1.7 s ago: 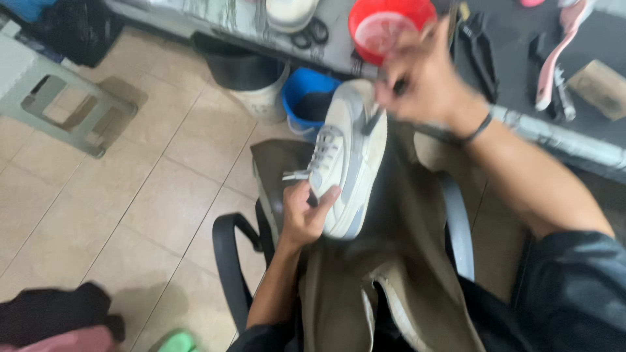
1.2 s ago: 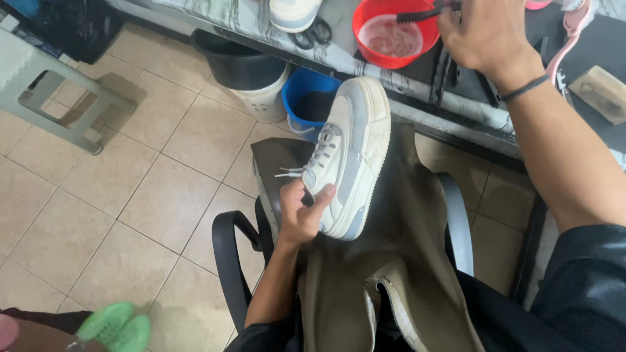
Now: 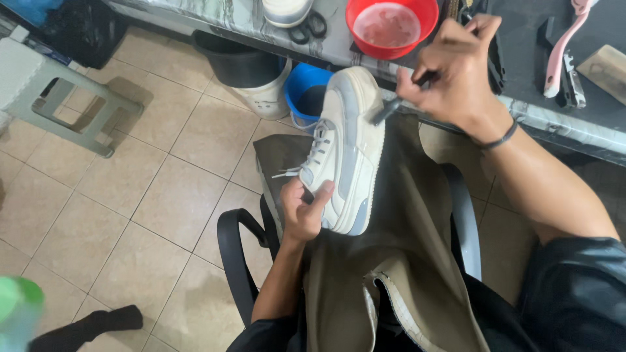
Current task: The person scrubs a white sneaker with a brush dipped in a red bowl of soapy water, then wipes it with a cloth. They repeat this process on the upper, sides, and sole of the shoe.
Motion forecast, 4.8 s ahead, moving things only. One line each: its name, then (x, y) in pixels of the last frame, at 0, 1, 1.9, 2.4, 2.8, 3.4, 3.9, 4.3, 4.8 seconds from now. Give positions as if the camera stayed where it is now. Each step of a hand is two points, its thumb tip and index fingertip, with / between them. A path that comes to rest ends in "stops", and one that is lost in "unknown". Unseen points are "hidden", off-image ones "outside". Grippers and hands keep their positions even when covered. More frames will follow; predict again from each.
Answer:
small black brush: (403, 97) (379, 131) (384, 129) (399, 99) (379, 140) (378, 141) (393, 112) (386, 141) (403, 121)
left hand: (330, 190)/(328, 197) (333, 188)/(331, 195) (327, 183)/(328, 172) (329, 183)/(327, 169) (333, 185)/(332, 186) (335, 185)/(335, 182) (329, 184)/(329, 167) (329, 175)/(322, 178) (333, 173)/(326, 173)
right hand: (398, 83)/(418, 100) (383, 102)/(400, 117) (388, 102)/(406, 118) (397, 87)/(414, 104) (382, 110)/(399, 125) (380, 112)/(397, 130) (395, 94)/(413, 112) (388, 113)/(411, 125) (403, 101)/(424, 117)

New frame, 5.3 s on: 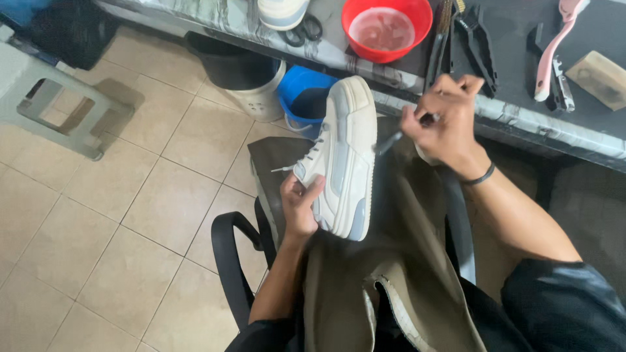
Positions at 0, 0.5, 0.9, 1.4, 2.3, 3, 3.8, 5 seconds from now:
small black brush: (401, 134) (387, 146) (426, 40) (410, 32) (381, 155) (389, 137) (392, 127) (394, 123)
left hand: (327, 177)/(320, 170) (319, 181)/(317, 165) (304, 182)/(307, 162) (314, 185)/(308, 168) (342, 181)/(331, 186) (341, 179)/(331, 180) (336, 181)/(331, 169) (339, 180)/(335, 169)
right hand: (405, 112)/(421, 127) (399, 123)/(412, 142) (446, 55)/(447, 46) (441, 44)/(425, 32) (384, 140)/(402, 155) (390, 122)/(411, 137) (389, 114)/(408, 130) (387, 112)/(407, 129)

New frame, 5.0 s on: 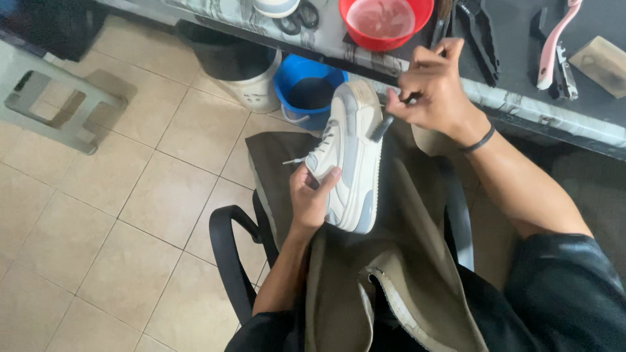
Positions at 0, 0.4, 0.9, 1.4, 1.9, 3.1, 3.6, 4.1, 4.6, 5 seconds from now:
white and grey sneaker: (350, 157) (348, 161) (351, 155) (342, 152) (331, 143) (339, 155) (335, 152) (333, 148) (338, 119) (336, 108)
small black brush: (393, 117) (378, 138) (387, 118) (361, 166) (364, 145) (345, 182) (578, 29) (543, 19) stops
dusty pink cloth: hidden hidden hidden hidden hidden hidden outside outside (527, 87) (372, 121)
left hand: (337, 176)/(333, 165) (340, 174)/(335, 168) (352, 176)/(340, 183) (342, 169)/(334, 172) (330, 164)/(323, 165) (333, 171)/(329, 162) (324, 169)/(322, 161) (321, 167)/(316, 155) (336, 154)/(328, 163) (339, 156)/(333, 166)
right hand: (386, 106)/(407, 124) (377, 113)/(400, 130) (371, 110)/(399, 119) (350, 146)/(378, 153) (348, 146)/(374, 151) (344, 158)/(367, 167) (578, 62)/(564, 42) outside unknown

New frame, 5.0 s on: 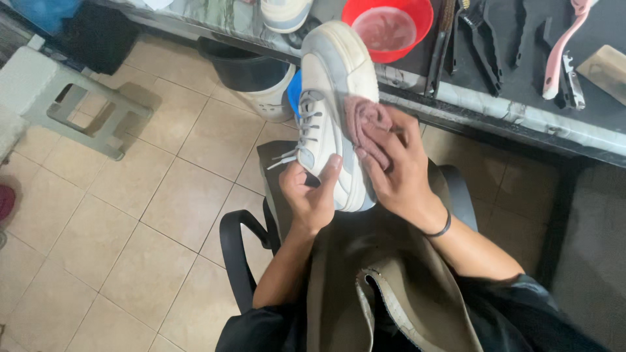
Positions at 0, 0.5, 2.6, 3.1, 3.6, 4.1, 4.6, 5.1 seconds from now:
white and grey sneaker: (335, 115) (309, 116) (336, 134) (324, 149) (320, 151) (320, 149) (313, 149) (334, 158)
small black brush: (520, 34) (520, 34) (520, 34) (520, 34) (513, 7) (482, 11) (442, 16) (386, 23)
dusty pink cloth: (368, 127) (361, 160) hidden outside outside hidden hidden hidden
left hand: (339, 161)/(333, 170) (328, 163)/(326, 171) (327, 184)/(315, 204) (310, 181)/(311, 181) (312, 180)/(311, 176) (315, 179)/(312, 183) (304, 180)/(303, 176) (320, 198)/(314, 180)
right hand: (366, 153)/(366, 133) (352, 145)/(360, 137) unknown

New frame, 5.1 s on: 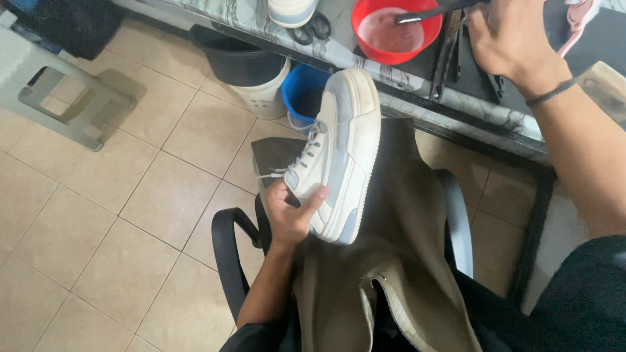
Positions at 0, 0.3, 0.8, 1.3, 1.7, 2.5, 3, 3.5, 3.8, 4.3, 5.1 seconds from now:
white and grey sneaker: (339, 156) (351, 161) (347, 160) (351, 160) (353, 162) (349, 166) (349, 164) (346, 158) stops
small black brush: (435, 12) (428, 80) (393, 126) (405, 94) (399, 124) (435, 99) (435, 99) (405, 125) (404, 120) (413, 105) (418, 91)
left hand: (324, 197)/(317, 178) (336, 204)/(325, 201) (336, 202)/(330, 200) (341, 202)/(327, 212) (338, 203)/(327, 197) (329, 197)/(324, 187) (329, 198)/(326, 193) (332, 195)/(330, 188) (332, 196)/(330, 191) (333, 195)/(329, 192) (329, 191)/(327, 184)
right hand: (485, 15)/(486, 1) (420, 45)/(452, 57) (385, 102)/(415, 107) (386, 82)/(416, 90) (387, 99)/(415, 107) (419, 79)/(442, 92) (424, 71)/(448, 88) (397, 98)/(420, 108) (399, 94)/(423, 103) (400, 87)/(425, 99) (405, 77)/(428, 90)

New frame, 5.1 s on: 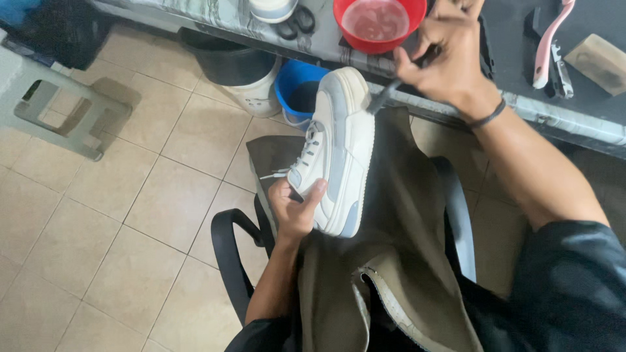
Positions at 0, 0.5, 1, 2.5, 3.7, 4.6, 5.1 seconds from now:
small black brush: (399, 82) (382, 121) (388, 124) (371, 114) (379, 104) (574, 33) (551, 57)
left hand: (323, 187)/(321, 180) (318, 181)/(315, 173) (311, 188)/(291, 175) (333, 188)/(328, 190) (336, 187)/(329, 199) (334, 190)/(328, 191) (327, 186)/(315, 203)
right hand: (392, 67)/(416, 79) (382, 98)/(404, 107) (393, 93)/(416, 106) (357, 94)/(387, 97) (362, 99)/(386, 104) (587, 55)/(586, 38) outside

